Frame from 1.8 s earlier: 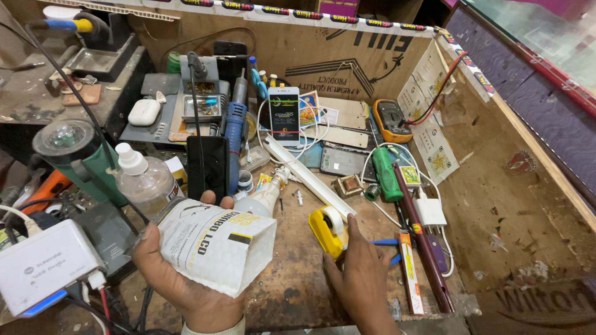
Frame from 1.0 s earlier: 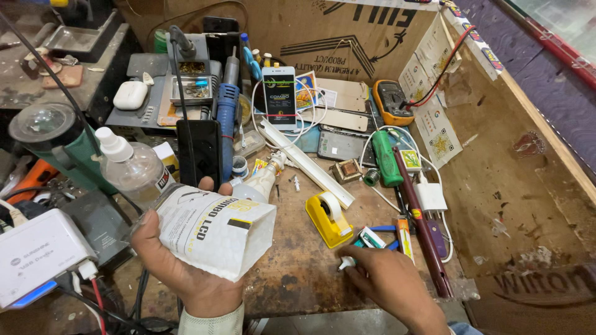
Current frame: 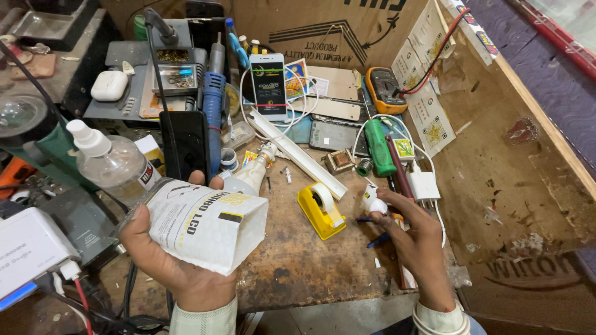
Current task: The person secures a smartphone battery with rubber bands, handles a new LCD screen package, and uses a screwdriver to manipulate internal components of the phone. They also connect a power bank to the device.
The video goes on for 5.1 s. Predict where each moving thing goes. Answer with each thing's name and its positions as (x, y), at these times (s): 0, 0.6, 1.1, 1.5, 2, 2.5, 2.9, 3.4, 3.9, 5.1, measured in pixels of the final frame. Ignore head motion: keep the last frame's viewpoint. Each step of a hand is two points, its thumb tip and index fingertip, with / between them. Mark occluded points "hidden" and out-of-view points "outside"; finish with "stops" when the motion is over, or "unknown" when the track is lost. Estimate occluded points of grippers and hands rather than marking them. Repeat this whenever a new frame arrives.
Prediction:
white Combo LCD pouch: (203, 223) (211, 224) (356, 270) (361, 277) (344, 262) (344, 261) (343, 262) (341, 259) (337, 257) (308, 243)
white and teal glue tube: (373, 201) (393, 199) (397, 230) (388, 227) (420, 227) (418, 225) (415, 230) (410, 240) (517, 248) (427, 196)
left hand: (136, 211)/(177, 180) (146, 205)/(190, 176) (362, 235)/(372, 224) (372, 244)/(373, 226) (349, 225)/(359, 228) (349, 224)/(360, 229) (346, 222)/(360, 228) (345, 222)/(359, 226) (343, 220)/(355, 225) (283, 193)/(319, 195)
right hand: (377, 217)/(383, 196) (409, 200)/(405, 188) (436, 218)/(413, 203) (390, 235)/(378, 208) (433, 230)/(410, 211) (420, 226)/(407, 215) (426, 221)/(430, 191) (440, 220)/(430, 191) (551, 223)/(531, 203) (412, 206)/(457, 172)

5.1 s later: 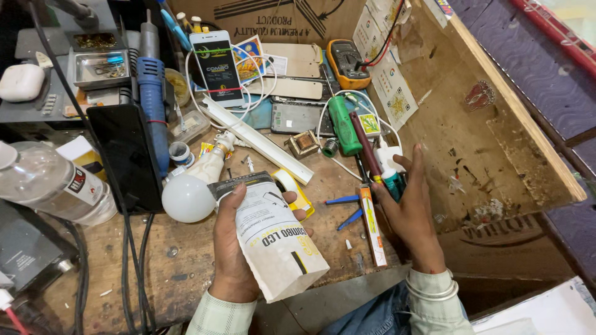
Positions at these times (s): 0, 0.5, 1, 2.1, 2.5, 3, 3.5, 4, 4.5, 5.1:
white Combo LCD pouch: (270, 236) (258, 235) (248, 237) (329, 258) (337, 263) (335, 273) (272, 248) (239, 230) (153, 210) (152, 210)
white and teal glue tube: (391, 173) (393, 189) (393, 189) (383, 231) (391, 237) (416, 208) (397, 192) (391, 188) stops
gold phone back cover: hidden hidden hidden hidden hidden hidden hidden hidden (276, 235) (287, 259)
small metal shield bracket: hidden hidden hidden hidden hidden hidden hidden hidden (274, 230) (284, 253)
left hand: (237, 187)/(278, 184) (214, 188)/(260, 186) (206, 188)/(250, 186) (357, 266)/(357, 229) (364, 275)/(365, 234) (323, 240)/(345, 223) (215, 204)/(268, 191) (196, 238)/(175, 183) (85, 224)/(97, 170) (87, 224)/(77, 178)
right hand: (379, 185)/(420, 146) (447, 241)/(449, 211) (382, 200)/(408, 162) (391, 239)/(413, 195) (403, 243)/(457, 188) (424, 211)/(476, 179) (387, 201)/(409, 188) (305, 250)/(324, 236) (328, 245)/(328, 218) (333, 263)/(334, 240)

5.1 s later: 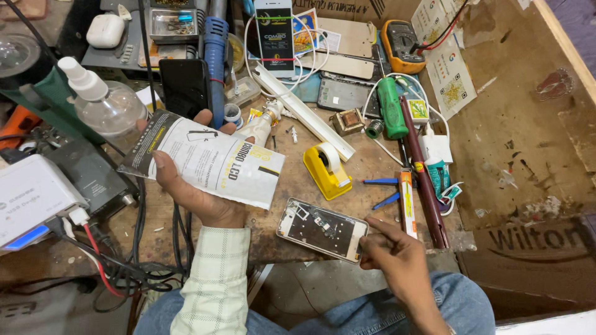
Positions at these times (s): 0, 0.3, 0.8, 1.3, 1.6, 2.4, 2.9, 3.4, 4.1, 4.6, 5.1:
white Combo LCD pouch: (207, 160) (236, 166) (301, 170) (227, 157) (221, 156) (267, 157) (251, 154) (257, 151) (388, 178) (374, 148) (363, 143)
gold phone back cover: (322, 230) (309, 226) stops
left hand: (154, 161)/(143, 121) (223, 170)/(198, 117) (323, 203)/(274, 136) (249, 170)/(164, 119) (241, 170)/(150, 119) (307, 182)/(230, 133) (284, 164)/(191, 128) (289, 164)/(220, 128) (331, 175)/(288, 125) (155, 145)/(141, 116) (165, 140)/(160, 114)
right hand: (365, 241)/(368, 220) (354, 232)/(361, 217) (367, 234)/(367, 222) (382, 233)/(386, 225) (412, 229)/(415, 224) (408, 226)/(413, 222) (402, 228)/(406, 221) (398, 230)/(403, 221) (423, 216)/(437, 193) (395, 164)/(421, 144) (278, 45)/(302, 21)

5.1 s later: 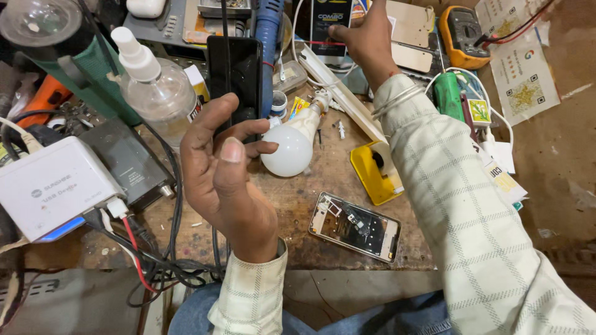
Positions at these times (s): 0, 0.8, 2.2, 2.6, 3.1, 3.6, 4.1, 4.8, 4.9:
white smartphone with rubber bands: (331, 23) (338, 17) (294, 137) (332, 146) (368, 155) (391, 161) (408, 162) (308, 140) (303, 139)
left hand: (231, 146)/(222, 111) (300, 142)/(291, 106) (284, 132)/(280, 113) (323, 149)/(321, 124) (348, 168)/(346, 137) (359, 178)/(357, 154) (366, 183)/(364, 150) (300, 140)/(294, 115) (297, 137)/(289, 112)
right hand: (333, 30)/(365, 3) outside (358, 234)/(365, 204) (366, 231)/(374, 201) (366, 228)/(375, 202) (372, 226)/(379, 205) (373, 227)/(379, 206) (374, 228)/(379, 202) (370, 230)/(374, 202)

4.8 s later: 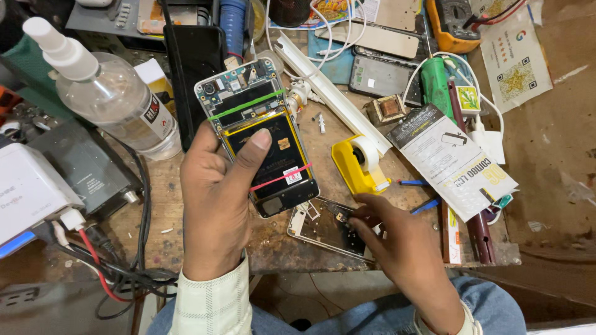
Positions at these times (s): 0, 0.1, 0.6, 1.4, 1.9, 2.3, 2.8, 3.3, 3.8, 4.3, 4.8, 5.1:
white smartphone with rubber bands: (258, 138) (254, 136) (254, 136) (263, 136) (267, 136) (268, 137) (271, 139) (287, 146) (295, 159) (231, 145) (292, 162) (370, 196)
small metal shield bracket: (343, 218) (341, 214) (342, 215) (346, 218) (346, 218) (346, 218) (346, 218) (344, 220) (341, 213) (372, 201) (419, 197) (440, 193)
left hand: (263, 135)/(258, 106) (259, 132)/(253, 104) (258, 132)/(254, 104) (269, 132)/(264, 107) (274, 133)/(268, 108) (274, 133)/(268, 111) (276, 135)/(270, 112) (294, 144)/(291, 119) (297, 154)/(295, 127) (233, 139)/(226, 114) (300, 155)/(296, 128) (379, 188)/(378, 167)
right hand: (355, 223)/(360, 195) (351, 225)/(355, 195) (304, 221)/(305, 203) (397, 246)/(395, 180) (412, 274)/(419, 185) (418, 295)/(437, 190) (418, 282)/(473, 187) (360, 230)/(366, 208) (354, 228)/(355, 217) (388, 208)/(392, 187) (427, 212)/(439, 186) (455, 205)/(464, 182)

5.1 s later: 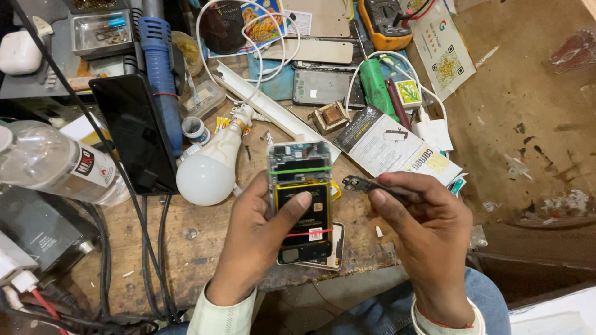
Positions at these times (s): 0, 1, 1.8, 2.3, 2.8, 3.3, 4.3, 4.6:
white smartphone with rubber bands: (302, 203) (346, 226) (347, 231) (344, 239) (323, 236) stops
small metal shield bracket: (371, 187) (362, 190) (358, 194) (350, 194) (371, 249) (389, 298) (341, 263) (339, 261)
left hand: (306, 195)/(307, 174) (353, 227)/(350, 209) (335, 212)/(350, 208) (317, 191)/(346, 201) (289, 177)/(323, 181) (288, 176)/(322, 180) (304, 182)/(326, 190) (306, 183)/(329, 190)
right hand: (381, 196)/(386, 173) (391, 191)/(398, 182) (386, 195)/(396, 186) (383, 204)/(394, 195) (426, 297)/(424, 290) (447, 290)/(440, 287) (384, 249)/(394, 243) (382, 249)/(392, 243)

